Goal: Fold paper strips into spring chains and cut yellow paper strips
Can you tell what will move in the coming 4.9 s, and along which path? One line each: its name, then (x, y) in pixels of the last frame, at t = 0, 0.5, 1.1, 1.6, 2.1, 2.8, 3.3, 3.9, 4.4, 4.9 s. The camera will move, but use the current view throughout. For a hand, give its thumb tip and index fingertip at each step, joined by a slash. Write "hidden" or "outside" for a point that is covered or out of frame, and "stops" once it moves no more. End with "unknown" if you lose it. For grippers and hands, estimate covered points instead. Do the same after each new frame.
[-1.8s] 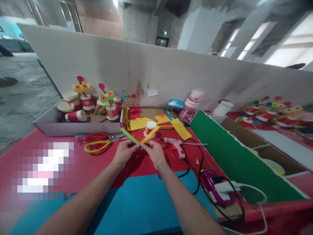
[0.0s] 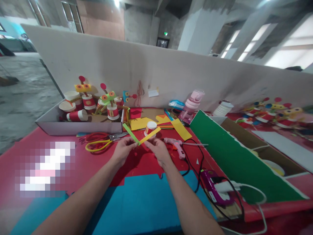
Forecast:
green and yellow folded paper strip chain: (139, 142) (143, 141) (148, 138) (141, 141) (142, 141) (142, 140) (140, 141) stops
left hand: (140, 143)/(138, 144) (140, 142)/(140, 142) (134, 137)/(133, 136) (140, 141)/(138, 142) (141, 142)/(140, 142) (142, 145)/(142, 141) (141, 143)/(139, 143) stops
right hand: (146, 141)/(146, 140) (142, 144)/(141, 143) (147, 139)/(147, 140) (142, 144)/(141, 142) (143, 142)/(142, 143) (146, 140)/(145, 141) (142, 143)/(140, 142) (141, 143)/(139, 143) (143, 142)/(141, 143) (140, 144)/(140, 144)

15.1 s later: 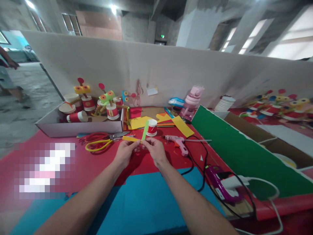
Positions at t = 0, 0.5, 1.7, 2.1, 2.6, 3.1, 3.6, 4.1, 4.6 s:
left hand: (141, 140)/(141, 143) (129, 132)/(128, 134) (142, 140)/(140, 143) (142, 141)/(141, 143) (141, 141)/(140, 143) (142, 144)/(141, 143) (142, 142)/(140, 143) stops

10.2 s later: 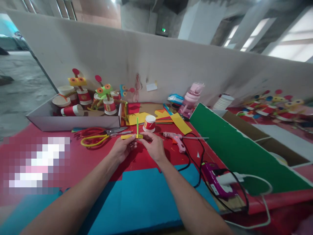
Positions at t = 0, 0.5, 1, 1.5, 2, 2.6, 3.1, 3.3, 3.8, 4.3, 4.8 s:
left hand: (137, 136)/(136, 136) (136, 134)/(135, 134) (138, 134)/(136, 135) (139, 136)/(137, 139) (140, 137)/(138, 140) (141, 138)/(139, 139) (140, 138)/(139, 139) (140, 137)/(137, 139) (139, 137)/(138, 138) (140, 138)/(138, 139) (142, 141)/(142, 135)
right hand: (140, 139)/(139, 133) (144, 132)/(141, 133) (139, 138)/(140, 136) (139, 138)/(141, 138) (138, 138)/(141, 139) (141, 136)/(142, 134) (140, 137)/(139, 138) (140, 137)/(141, 138) (140, 138)/(141, 136) (139, 138)/(140, 136) (144, 133)/(144, 132)

